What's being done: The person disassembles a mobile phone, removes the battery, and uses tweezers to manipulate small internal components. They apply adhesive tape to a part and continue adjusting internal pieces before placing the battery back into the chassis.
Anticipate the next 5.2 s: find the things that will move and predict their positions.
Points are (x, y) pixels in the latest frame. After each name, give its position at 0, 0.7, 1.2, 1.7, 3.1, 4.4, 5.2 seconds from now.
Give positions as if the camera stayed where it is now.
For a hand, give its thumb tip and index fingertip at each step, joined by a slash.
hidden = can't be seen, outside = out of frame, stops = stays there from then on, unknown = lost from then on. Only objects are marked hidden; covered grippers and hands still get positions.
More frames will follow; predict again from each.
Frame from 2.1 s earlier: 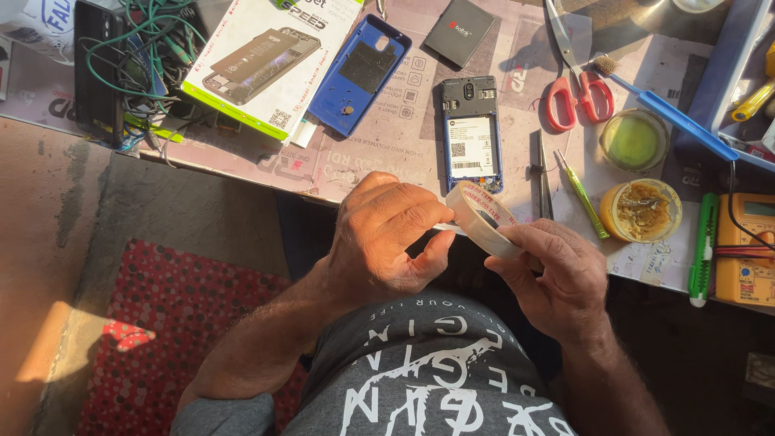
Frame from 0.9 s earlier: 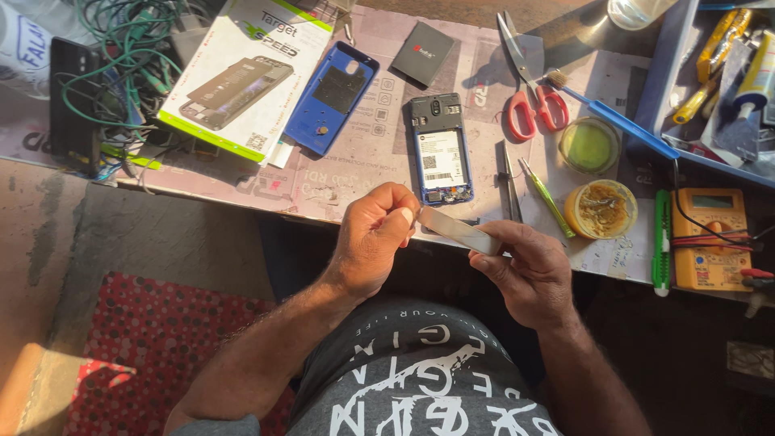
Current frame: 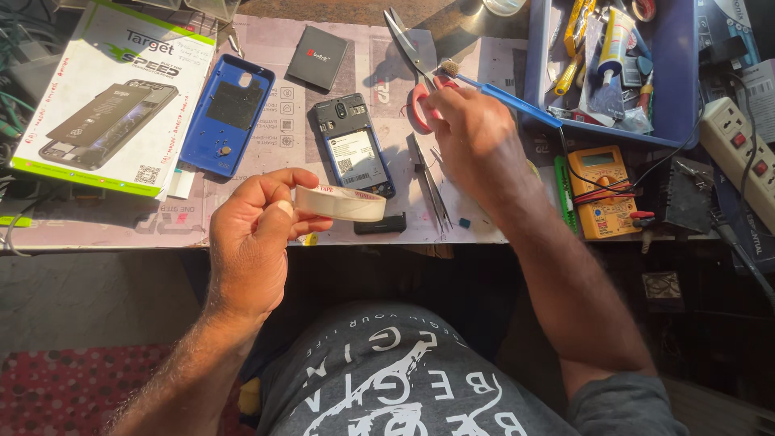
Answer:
roll of clear tape: (340, 203) (309, 172) (367, 182) (377, 144) (216, 129) (110, 134) (110, 134)
red-handled scissors: (425, 78) (465, 22) (391, 157) (498, 184) (439, 154) (396, 89) (396, 89)
small piece of clear tape: hidden hidden hidden hidden hidden (348, 222) (364, 218)
left hand: (283, 200)/(298, 202) (257, 167)/(277, 168) (323, 176)/(337, 185) (319, 147)/(333, 151) (141, 119)/(166, 122) (331, 215)/(336, 208) (355, 213)/(362, 210)
right hand: (433, 119)/(432, 106) (461, 60)/(473, 32) (399, 186)/(418, 149) (501, 253)/(485, 180) (446, 185)/(456, 153) (355, 232)/(361, 207) (364, 214)/(367, 209)

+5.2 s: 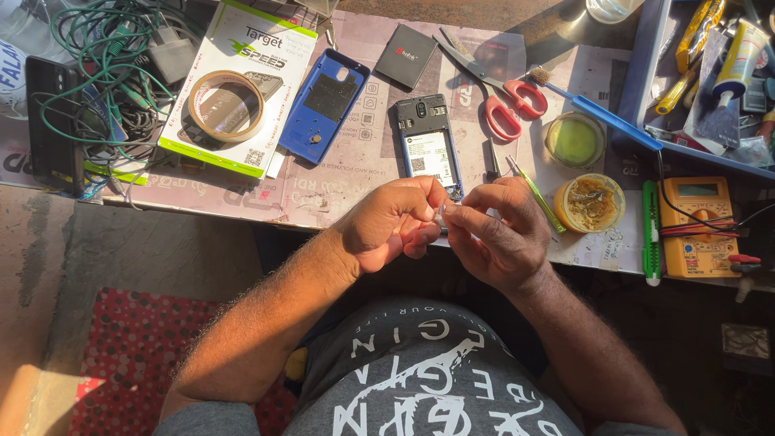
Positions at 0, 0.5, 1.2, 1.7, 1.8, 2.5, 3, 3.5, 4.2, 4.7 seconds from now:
opened phone chassis: (426, 148) (426, 148) (422, 155) (421, 154) (421, 152) (423, 158) (416, 163) (418, 164) (425, 150) (428, 156)
black plastic cover strip: (448, 228) (448, 228) (448, 228) (443, 232) (441, 230) (473, 121) stops
metal tweezers: (493, 161) (493, 161) (493, 161) (493, 161) (493, 161) (493, 161) (493, 161) (479, 190) (511, 199) (582, 197)
small piece of clear tape: (440, 216) (499, 169) hidden hidden hidden hidden hidden hidden hidden (630, 180)
left hand: (430, 209)/(436, 207) (399, 199)/(393, 182) (412, 193)/(425, 188) (423, 204)/(425, 191) (423, 202)/(424, 191) (410, 206)/(416, 203) (418, 211)/(430, 204) (419, 215)/(424, 211) (495, 193)/(493, 188) (370, 159)/(372, 161)
right hand: (441, 211)/(448, 208) (467, 206)/(475, 200) (461, 222)/(470, 191) (458, 254)/(461, 217) (455, 249)/(457, 214) (475, 139)/(496, 97) (491, 225)/(515, 190) (500, 219)/(517, 174) (519, 214)/(549, 169) (594, 222)/(621, 185)

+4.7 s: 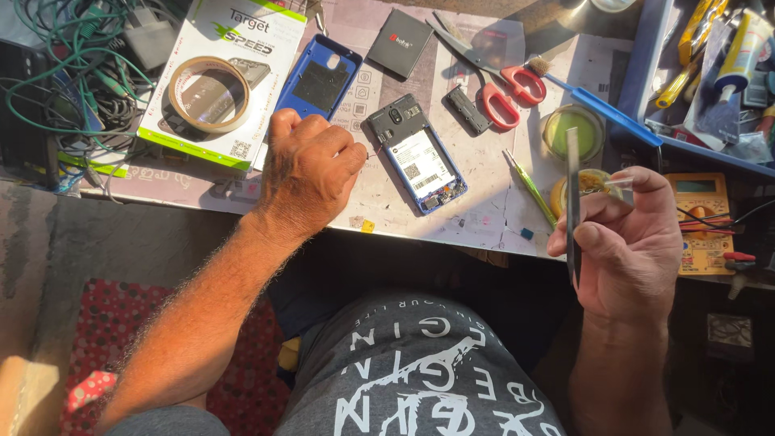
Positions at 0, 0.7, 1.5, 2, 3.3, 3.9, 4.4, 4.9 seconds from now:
metal tweezers: (573, 208) (421, 246) (423, 247) (459, 227) (429, 184) stops
small piece of clear tape: (621, 184) (526, 223) (518, 237) (549, 197) (512, 158) (467, 208) (454, 198) (450, 196)
left hand: (357, 158)/(359, 159) (406, 207)/(410, 197) (424, 220)/(433, 201) (439, 208)/(442, 203) (438, 192)/(435, 191) (439, 191)/(437, 192) (436, 187)/(430, 192) (438, 184)/(430, 190)
right hand: (584, 227)/(612, 188) (467, 252)/(531, 217) (470, 254)/(521, 231) (482, 231)/(546, 197) (488, 206)/(520, 157) (478, 211)/(473, 213) (462, 203)/(467, 198) (454, 203)/(460, 194)

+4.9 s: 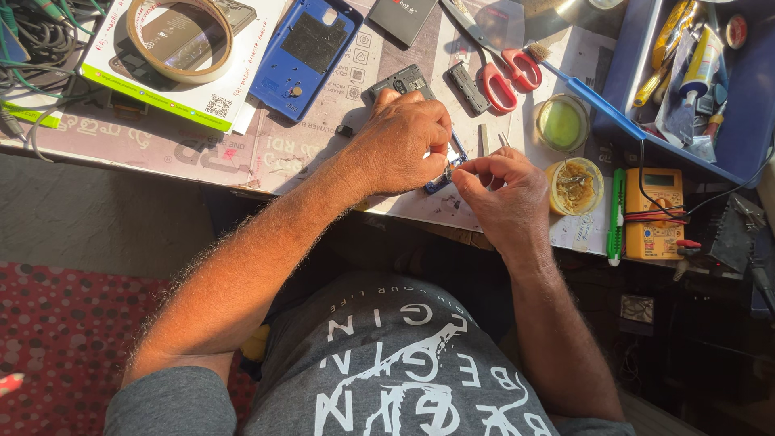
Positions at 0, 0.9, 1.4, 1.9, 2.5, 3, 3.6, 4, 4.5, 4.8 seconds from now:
left hand: (439, 159)/(431, 164) (443, 161)/(434, 167) (449, 165)/(437, 168) (446, 170)/(433, 171) (441, 168)/(433, 172) (436, 176)/(432, 173) (433, 176)/(430, 173) (423, 179)/(428, 172) (406, 193)/(417, 177) (405, 199)/(415, 187)
right hand: (454, 179)/(461, 171) (449, 177)/(459, 167) (450, 177)/(459, 168) (448, 178)/(459, 169) (445, 180)/(454, 165) (448, 174)/(452, 166) (447, 194)/(451, 175) (447, 191)/(447, 179) (449, 192)/(446, 182) (457, 199)/(453, 180)

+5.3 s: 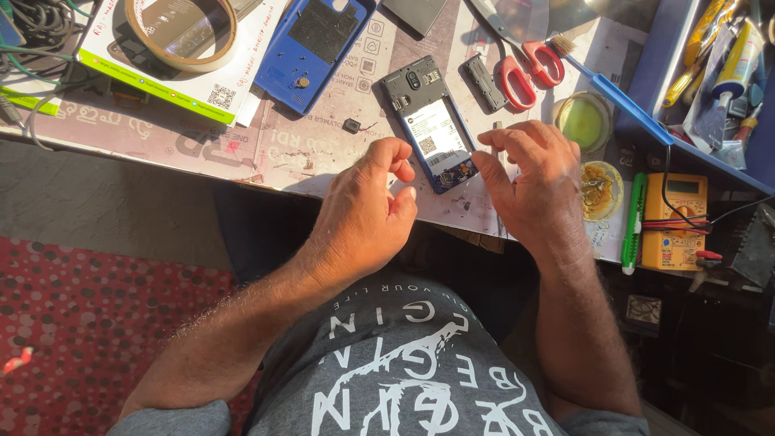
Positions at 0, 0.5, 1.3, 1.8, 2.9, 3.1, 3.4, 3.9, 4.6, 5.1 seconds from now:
opened phone chassis: (430, 124) (425, 121) (446, 119) (431, 95) (432, 88) (435, 87) (432, 88) (435, 92) stops
left hand: (411, 194)/(404, 153) (424, 197)/(402, 146) (437, 161)/(441, 142) (435, 155)/(440, 136) (442, 154)/(446, 133) (444, 155)/(447, 135) (443, 156)/(444, 134) (449, 154)/(444, 131) stops
right hand: (472, 160)/(481, 143) (448, 139)/(467, 128) (490, 144)/(503, 113) (464, 202)/(494, 186) (462, 179)/(492, 161) (465, 171)/(484, 162) (473, 169)/(486, 164) (476, 165)/(487, 160) (474, 162)/(485, 160) (467, 160)/(481, 155)

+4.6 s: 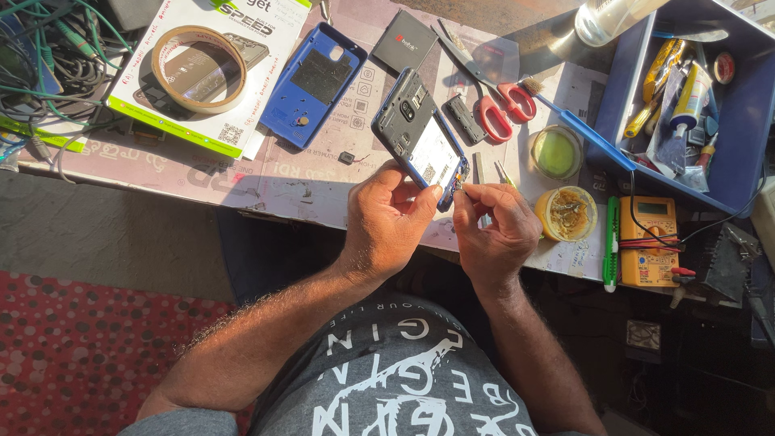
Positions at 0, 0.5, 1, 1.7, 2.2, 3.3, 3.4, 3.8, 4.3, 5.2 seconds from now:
left hand: (436, 189)/(430, 172) (437, 190)/(431, 173) (434, 188)/(429, 171) (429, 186)/(426, 167) (428, 186)/(427, 166) (428, 188)/(429, 170) (425, 185)/(426, 167) (425, 191)/(428, 169) (442, 199)/(425, 154) (438, 196)/(422, 150)
right hand: (457, 195)/(466, 193) (451, 193)/(463, 188) (448, 199)/(458, 190) (451, 205)/(453, 192) (454, 208)/(458, 197) (454, 201)/(461, 192) (452, 199)/(465, 189) (464, 205)/(487, 159) (456, 205)/(475, 165) (462, 208)/(472, 167)

